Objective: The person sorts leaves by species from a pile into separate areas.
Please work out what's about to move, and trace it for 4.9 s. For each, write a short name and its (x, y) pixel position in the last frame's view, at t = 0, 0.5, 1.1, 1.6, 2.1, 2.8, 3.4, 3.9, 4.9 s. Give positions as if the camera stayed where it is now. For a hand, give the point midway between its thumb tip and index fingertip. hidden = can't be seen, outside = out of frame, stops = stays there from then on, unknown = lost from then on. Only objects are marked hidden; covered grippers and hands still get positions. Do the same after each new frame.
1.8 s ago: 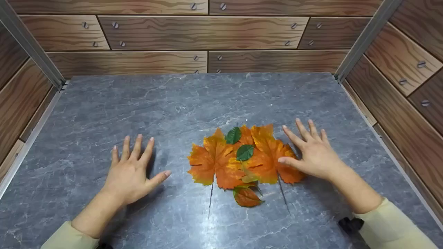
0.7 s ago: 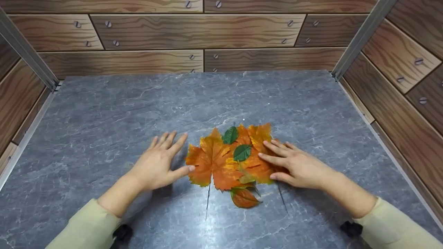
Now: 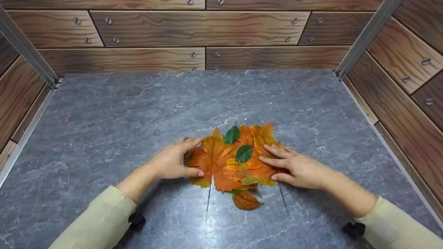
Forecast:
orange maple leaf: (213, 160) (215, 159) (211, 150) (184, 124) (135, 107) (129, 108) (126, 109) stops
left hand: (211, 157) (211, 157) (207, 150) (178, 132) (131, 113) (125, 115) (122, 115) (117, 116) (122, 115)

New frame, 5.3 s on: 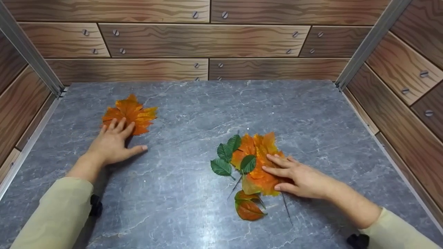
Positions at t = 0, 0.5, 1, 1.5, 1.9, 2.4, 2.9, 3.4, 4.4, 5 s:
orange maple leaf: (267, 167) (267, 167) (267, 167) (276, 169) (278, 172) (285, 166) (292, 164) (289, 122) (196, 94) (180, 111)
right hand: (274, 180) (274, 180) (280, 165) (289, 165) (290, 167) (298, 157) (307, 147) (307, 120) (212, 99) (196, 112)

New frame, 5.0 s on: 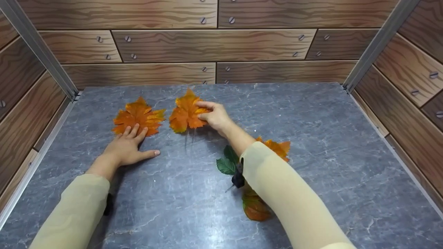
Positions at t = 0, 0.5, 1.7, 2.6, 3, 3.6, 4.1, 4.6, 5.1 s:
orange maple leaf: (274, 152) (274, 152) (274, 152) (274, 152) (272, 162) (270, 160) (275, 158) (278, 157) (293, 143)
small green leaf: (255, 165) (255, 165) (255, 165) (255, 165) (255, 165) (255, 165) (264, 165) (266, 164) (273, 156)
right hand: (204, 114) (208, 115) (242, 113) (290, 152) (282, 159) (278, 160) (282, 159) (287, 157) (296, 148)

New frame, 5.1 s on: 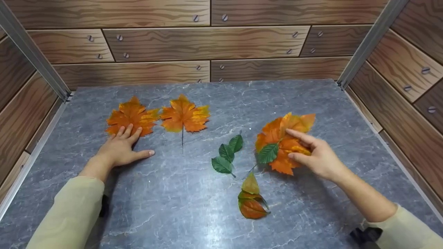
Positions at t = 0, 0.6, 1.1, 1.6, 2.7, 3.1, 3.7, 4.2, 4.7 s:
orange maple leaf: (284, 142) (296, 124) (279, 92) (243, 89) (234, 111) (233, 114) (236, 114) (235, 108) (236, 114)
small green leaf: (268, 154) (268, 181) stops
right hand: (291, 145) (303, 130) (291, 98) (256, 92) (245, 111) (244, 114) (248, 115) (248, 114) (255, 117)

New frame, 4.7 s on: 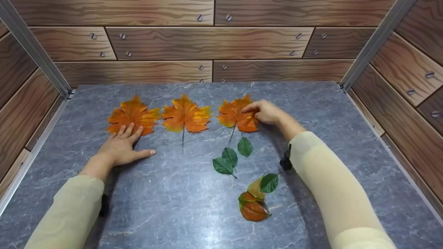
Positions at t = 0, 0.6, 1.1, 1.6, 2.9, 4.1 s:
right hand: (256, 118) (258, 111) (255, 120) (254, 118) (259, 120) (249, 143)

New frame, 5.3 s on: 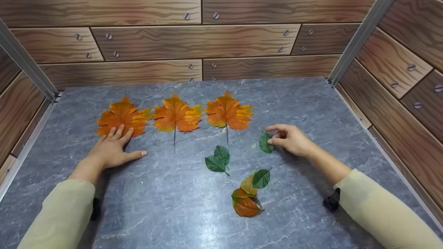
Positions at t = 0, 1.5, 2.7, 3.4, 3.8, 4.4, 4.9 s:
right hand: (271, 139) (281, 147) (277, 160) (279, 158) unknown

